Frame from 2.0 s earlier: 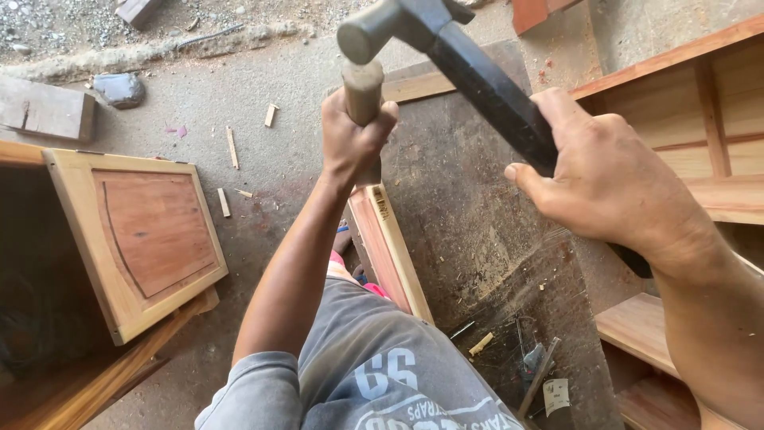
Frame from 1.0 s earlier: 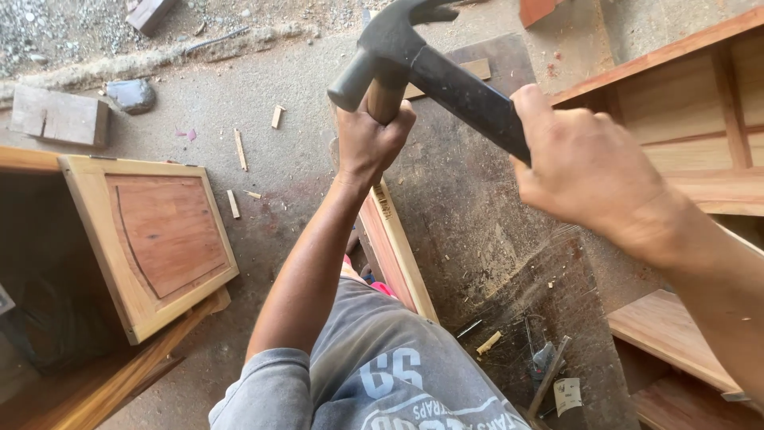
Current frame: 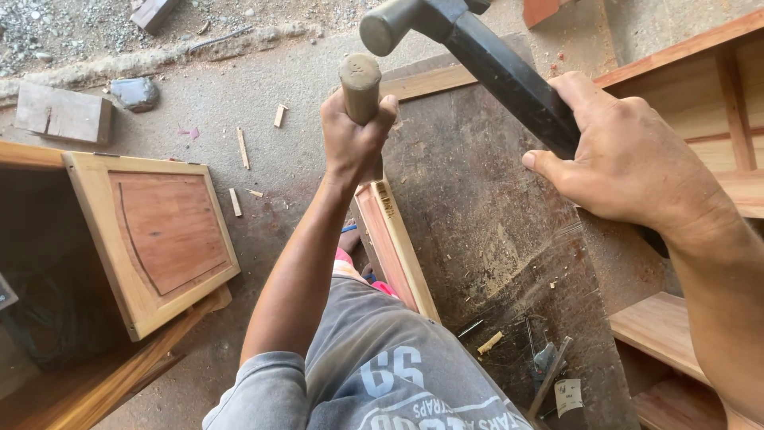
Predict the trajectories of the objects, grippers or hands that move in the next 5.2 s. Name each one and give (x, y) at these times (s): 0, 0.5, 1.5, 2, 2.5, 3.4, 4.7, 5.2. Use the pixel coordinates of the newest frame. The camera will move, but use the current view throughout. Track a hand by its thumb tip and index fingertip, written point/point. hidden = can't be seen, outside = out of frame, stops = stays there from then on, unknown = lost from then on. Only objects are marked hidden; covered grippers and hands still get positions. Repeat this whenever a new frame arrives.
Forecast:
black claw hammer: (516, 86) (545, 88) (525, 184) (481, 271) (467, 266) (467, 264) (477, 276) (540, 320)
wooden-handled chisel: (364, 123) (363, 124) (325, 202) (321, 225) (317, 209) (339, 221) (432, 263) (431, 264)
left hand: (391, 103)/(380, 113) (390, 103)/(377, 114) (374, 203)/(386, 151) (366, 227)/(385, 180) (371, 202)/(387, 168) (382, 213)/(373, 193) (483, 286)/(469, 273) (483, 293)/(468, 289)
right hand: (531, 158)/(551, 96) (543, 160)/(571, 112) (511, 224)/(522, 208) (473, 291)/(488, 277) (455, 289)/(473, 276) (455, 288)/(468, 278) (468, 298)/(472, 295) (513, 328)/(520, 329)

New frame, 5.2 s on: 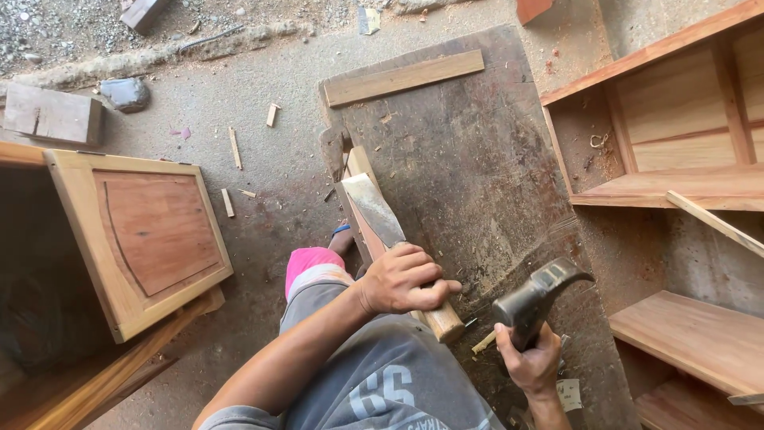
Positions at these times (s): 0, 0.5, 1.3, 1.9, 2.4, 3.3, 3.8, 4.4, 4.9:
black claw hammer: (528, 320) (570, 398) (481, 338) (491, 281) (496, 267) (530, 120) (445, 144) (534, 136) (427, 140)
wooden-handled chisel: (403, 263) (401, 264) (380, 234) (311, 147) (312, 117) (344, 145) (328, 148) (308, 155) (343, 149)
left hand: (458, 291)/(440, 288) (457, 298)/(437, 289) (425, 236)/(401, 223) (347, 138)/(344, 137) (332, 80)/(325, 86) (375, 118)/(370, 120) (349, 133)/(354, 130) (319, 126)/(309, 130) (372, 126)/(365, 132)
right hand: (500, 329)/(508, 330) (505, 352)/(518, 355) (472, 341)/(476, 328) (473, 314)/(480, 298) (480, 303)/(489, 271) (514, 225)/(589, 151) (475, 241)/(502, 158) (521, 240)/(592, 143) (472, 237)/(483, 156)

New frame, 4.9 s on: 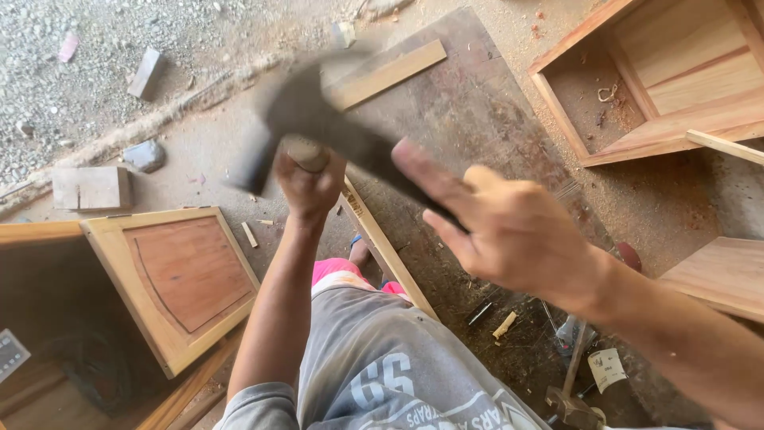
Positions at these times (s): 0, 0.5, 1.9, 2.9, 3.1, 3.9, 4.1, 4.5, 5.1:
black claw hammer: (364, 146) (374, 182) (455, 197) (443, 168) (427, 121) (372, 154) (385, 204) (383, 204) (388, 209)
wooden-handled chisel: (312, 167) (319, 195) (293, 198) (298, 179) (298, 174) (295, 194) (297, 190) (302, 180) (308, 167)
left hand: (334, 141)/(328, 147) (339, 171)/(336, 167) (315, 170)/(311, 174) (314, 155)/(298, 143) (320, 154)/(313, 154) (323, 176)/(317, 167) (302, 174)/(297, 168) (333, 171)/(321, 165) (330, 155)/(326, 163)
right hand: (431, 227)/(417, 150) (432, 244)/(408, 174) (475, 267)/(485, 179) (473, 258)/(480, 167) (469, 246)/(497, 132) (452, 261)/(463, 178) (442, 269)/(417, 195) (464, 297)/(488, 212) (446, 287)/(422, 208)

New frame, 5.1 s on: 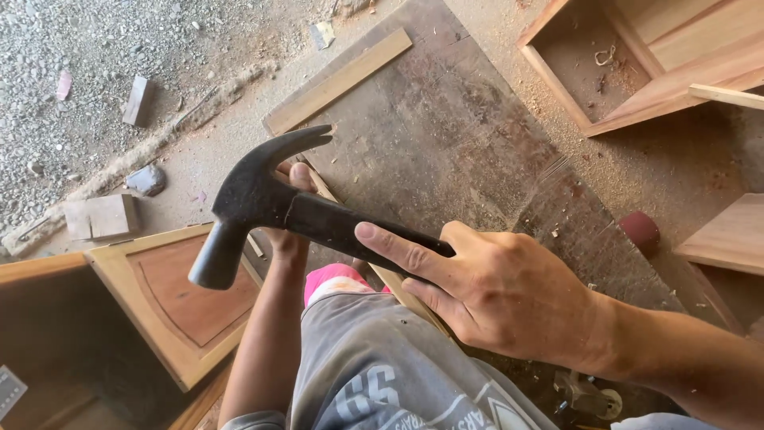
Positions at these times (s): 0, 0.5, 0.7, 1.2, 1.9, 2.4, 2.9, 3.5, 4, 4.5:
black claw hammer: (334, 227) hidden hidden (348, 221) (366, 238) (352, 242) (296, 249) (520, 234) (546, 284) (580, 313)
wooden-handled chisel: (284, 182) (293, 181) (297, 180) (306, 179) (263, 188) (278, 185) (249, 189) (205, 193) (252, 215) (270, 229)
left hand: (304, 167)/(302, 175) (305, 168)/(293, 167) (314, 177)/(303, 168) (329, 181)/(321, 186) (295, 180)/(289, 177) (314, 169)/(305, 177) (342, 204)/(337, 189) (172, 161)/(174, 164) (264, 171)/(257, 185) (297, 186)/(288, 194)
right hand: (404, 299)/(366, 223) (420, 293)/(381, 210) (422, 290)/(385, 210) (420, 287)/(383, 216) (447, 292)/(431, 209) (447, 298)/(429, 212) (453, 314)/(439, 218) (516, 277)/(537, 223) (522, 299)/(548, 279) (465, 228)/(494, 202)

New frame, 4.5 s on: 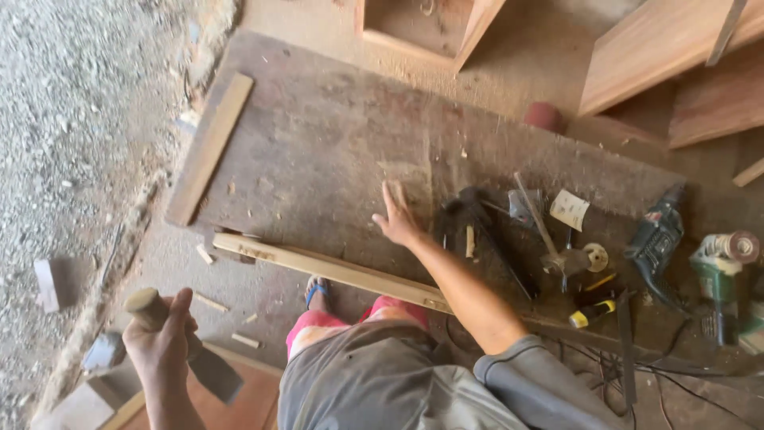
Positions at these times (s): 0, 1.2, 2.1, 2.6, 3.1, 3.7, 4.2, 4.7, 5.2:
black claw hammer: (495, 239) (495, 239) (495, 239) (495, 239) (495, 239) (495, 239) (495, 239) (461, 242) (434, 306)
wooden-handled chisel: (185, 344) (218, 330) (227, 269) (231, 263) (256, 290) (242, 295) (171, 262) (337, 77) (501, 114)
wooden cabinet door with reddish panel: (334, 272) (344, 258) hidden hidden (439, 153) (342, 158) (402, 167) stops
left hand: (184, 290)/(182, 302) (211, 278)/(209, 290) (227, 264)/(220, 268) (232, 261)/(225, 263) (261, 287)/(251, 292) (267, 283)/(250, 287) (159, 259)/(157, 265) (326, 58)/(310, 23) (535, 128)/(524, 97)
right hand: (377, 215)/(383, 178) (389, 279)/(392, 263) unknown

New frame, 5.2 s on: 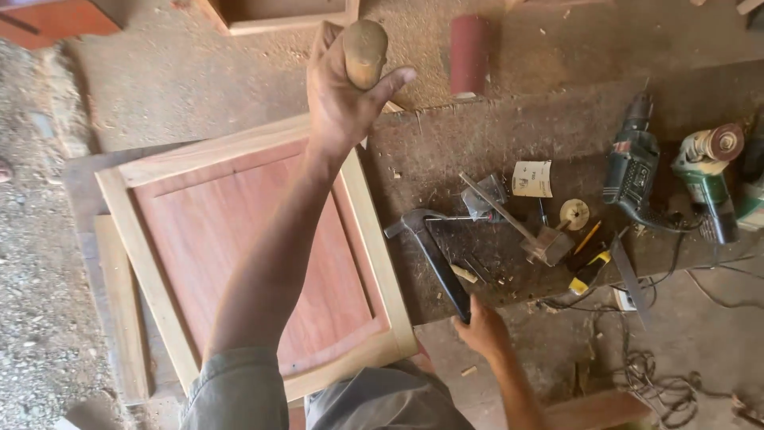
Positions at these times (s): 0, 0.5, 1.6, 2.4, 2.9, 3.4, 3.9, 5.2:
black claw hammer: (439, 265) (439, 276) (479, 201) (396, 218) (392, 233) (390, 229) (389, 215) (439, 188)
wooden-handled chisel: (362, 78) (390, 108) (360, 120) (302, 134) (286, 148) (298, 148) (309, 147) (337, 115)
left hand: (412, 70)/(377, 39) (429, 111)/(418, 110) (393, 120)/(385, 119) (339, 133)/(327, 143) (332, 137)/(324, 126) (324, 133)/(313, 114) (343, 139)/(339, 117) (371, 108)/(366, 90)
right hand: (455, 318)/(472, 295) (448, 329)/(467, 303) (472, 306)/(516, 251) (441, 292)/(449, 230) (434, 303)/(434, 243) (436, 302)/(440, 248) (438, 281)/(437, 226) (467, 305)/(491, 245)

